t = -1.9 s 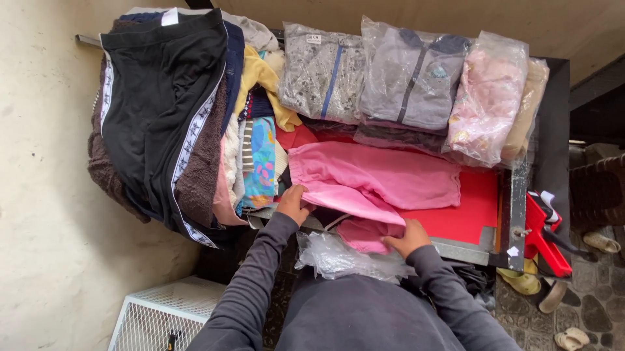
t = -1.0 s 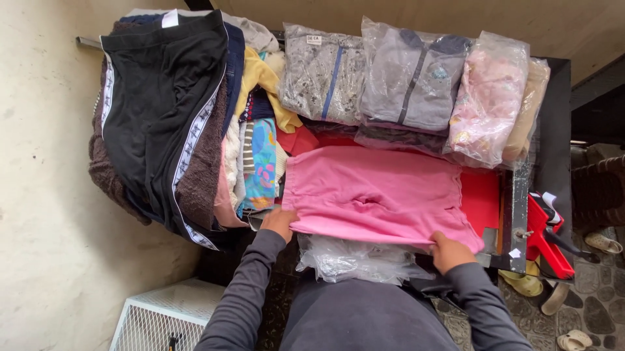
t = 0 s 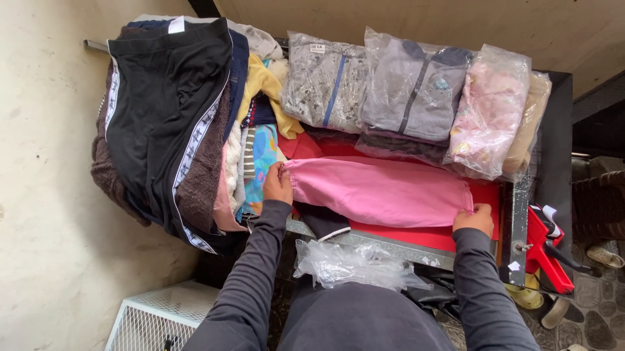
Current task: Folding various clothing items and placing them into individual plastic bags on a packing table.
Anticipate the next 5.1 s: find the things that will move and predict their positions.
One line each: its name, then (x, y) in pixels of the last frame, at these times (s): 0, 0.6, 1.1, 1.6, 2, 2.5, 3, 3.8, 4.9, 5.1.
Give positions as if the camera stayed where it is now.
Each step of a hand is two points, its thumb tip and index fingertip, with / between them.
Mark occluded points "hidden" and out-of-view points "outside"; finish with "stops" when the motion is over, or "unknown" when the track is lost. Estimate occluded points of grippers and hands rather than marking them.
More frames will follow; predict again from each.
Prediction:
pink pants: (376, 191) (384, 217) (373, 218) (375, 212) (386, 211) (380, 214) (382, 221) (434, 222) (459, 206) (445, 214)
left hand: (286, 171)/(282, 162) (295, 203)/(289, 192) (294, 198)/(287, 197) (295, 204)/(278, 200) (308, 208)/(300, 203) (332, 210)/(321, 195) (352, 213)/(340, 192) (411, 252)/(409, 237) (351, 250)/(348, 249) (358, 229)/(354, 230)
right hand: (464, 211)/(475, 209) (472, 245)/(483, 239) (440, 211)/(440, 206) (446, 213)/(470, 206) (459, 224)/(472, 220) (394, 226)/(406, 195) (366, 240)/(385, 206) (419, 234)/(435, 221) (426, 227)/(431, 213) (414, 227)/(426, 212)

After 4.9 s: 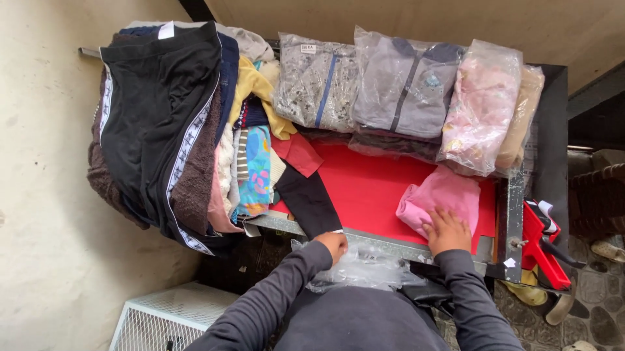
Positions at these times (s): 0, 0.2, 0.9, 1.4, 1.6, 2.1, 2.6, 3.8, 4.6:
pink pants: (441, 203) (423, 212) stops
clear plastic bag with size label: hidden (361, 261) (410, 191) (409, 223) (422, 226) (416, 216) (424, 199) (390, 196) (386, 206)
left hand: (347, 249)/(344, 248) (352, 228)/(349, 228) (367, 259)/(363, 260) (361, 191)/(360, 187) (376, 212)/(368, 186) (349, 195)/(348, 179) (344, 204)/(344, 208) (339, 184)/(340, 175) (344, 194)/(338, 161)
right hand: (421, 224)/(426, 211) (409, 225)/(421, 210) (454, 192)/(455, 183) (436, 209)/(433, 211) (458, 209)/(456, 213) (466, 196)/(463, 202) (466, 212)/(468, 210) (452, 172)/(474, 170) (444, 172)/(441, 185)

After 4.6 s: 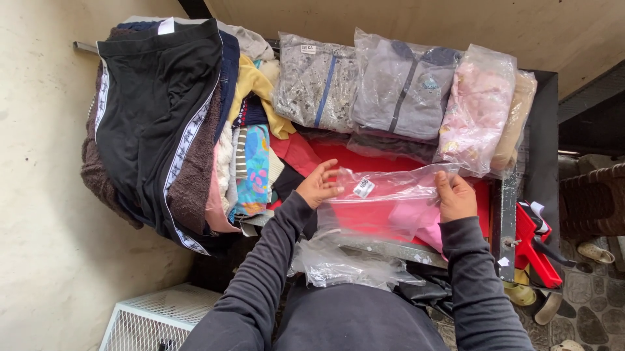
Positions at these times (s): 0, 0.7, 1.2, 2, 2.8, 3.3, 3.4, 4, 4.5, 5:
pink pants: (426, 214) (426, 214) (426, 214) (426, 214) (426, 214) (449, 205) (455, 203) (452, 206) (443, 220) (389, 242)
clear plastic bag with size label: (383, 205) (356, 193) (357, 201) (371, 200) (363, 198) (354, 199) (353, 198) (350, 200) (349, 199) (359, 197)
left hand: (342, 193)/(336, 160) (312, 150)/(295, 145) (290, 173)/(276, 163) (366, 236)/(363, 231) (365, 227)/(367, 225) (354, 229)/(362, 224) (357, 236)/(362, 213) (348, 227)/(357, 229) (360, 236)/(357, 225) (368, 233)/(381, 204)
right hand: (440, 170)/(437, 184) (410, 208)/(422, 201) (420, 222)/(427, 211) (435, 207)/(431, 208) (439, 202)/(457, 201) (444, 215)/(447, 202) (443, 206)/(443, 201) (422, 218)/(441, 199) (428, 223)/(441, 209) (398, 259)/(387, 229)

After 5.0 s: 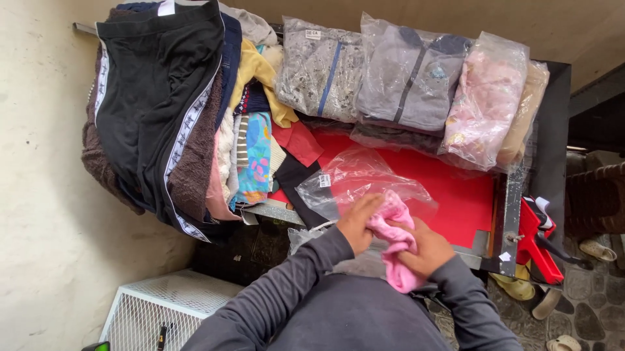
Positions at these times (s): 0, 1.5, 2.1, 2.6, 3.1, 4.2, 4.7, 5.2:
pink pants: (396, 237) (405, 205) (383, 204) (381, 199) (379, 195) (389, 185) (390, 190) (397, 197)
clear plastic bag with size label: (363, 190) (397, 200) (378, 201) (378, 196) (380, 199) (387, 195) (390, 201) (397, 205)
left hand: (371, 227)/(385, 198) (382, 245)/(384, 232) (356, 244)/(352, 217) (350, 228)/(353, 217) (345, 231)/(339, 216) (352, 235)/(360, 211) (351, 258)/(364, 241) (360, 264)/(365, 242)
right hand: (400, 254)/(390, 223) (385, 225)/(413, 215) (393, 231)/(396, 234) (376, 233)/(381, 225) (377, 247)/(382, 222) (376, 230)/(387, 223) (418, 266)/(416, 270) (425, 216)/(434, 195)

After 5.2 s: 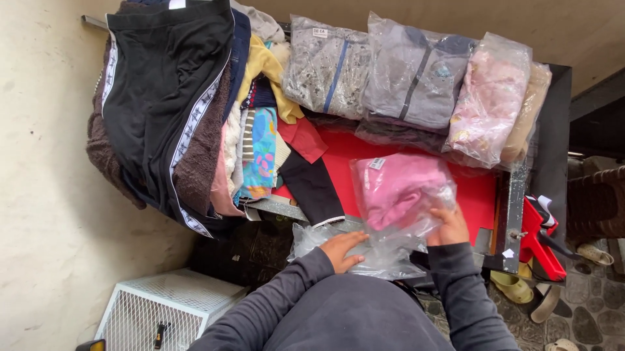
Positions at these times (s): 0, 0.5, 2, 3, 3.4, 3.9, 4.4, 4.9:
pink pants: (402, 190) (372, 186) (361, 188) (361, 192) (359, 191) (365, 189) stops
clear plastic bag with size label: (402, 198) (369, 192) (362, 190) (359, 195) (358, 192) (361, 189) stops
left hand: (364, 258)/(368, 236) (327, 217)/(333, 187) (324, 183)/(331, 188) (329, 226)/(320, 212) (314, 181)/(304, 175) (354, 207)/(339, 179) (349, 193)/(350, 165) (351, 194)/(352, 167)
right hand: (430, 210)/(438, 190) (334, 241)/(333, 209) (412, 206)/(411, 202) (412, 222)/(407, 221) (411, 197)/(404, 202) (408, 185)/(440, 177) (364, 194)/(374, 171) (364, 194)/(373, 172)

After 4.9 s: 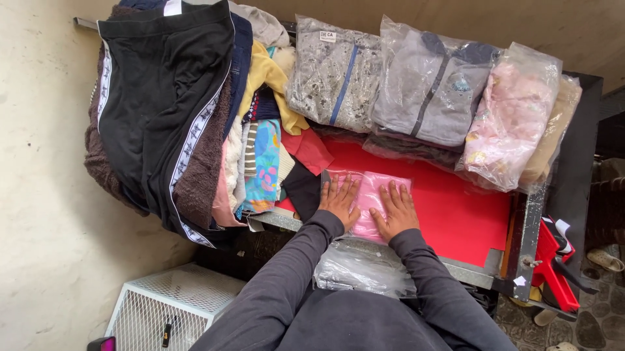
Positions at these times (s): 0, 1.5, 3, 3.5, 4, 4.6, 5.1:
pink pants: (369, 204) (423, 195) (523, 111) (529, 122) (521, 121) stops
clear plastic bag with size label: (367, 204) (424, 188) (527, 106) (530, 117) (522, 115) stops
black leggings with white side stripes: (159, 103) (159, 103) (159, 103) (159, 103) (159, 103) (205, 137) (354, 203)
left hand: (357, 209)/(358, 181) (349, 208)/(345, 189) (436, 174)/(427, 145) (406, 164)/(417, 130) (310, 178)/(310, 171) (319, 159)/(307, 164) (340, 177)/(335, 169)
right hand: (370, 211)/(381, 187) (412, 238)/(414, 238) (547, 154)/(575, 124) (478, 161)/(488, 128) (386, 239)/(387, 215) (355, 234)/(355, 209) (407, 227)/(401, 207)

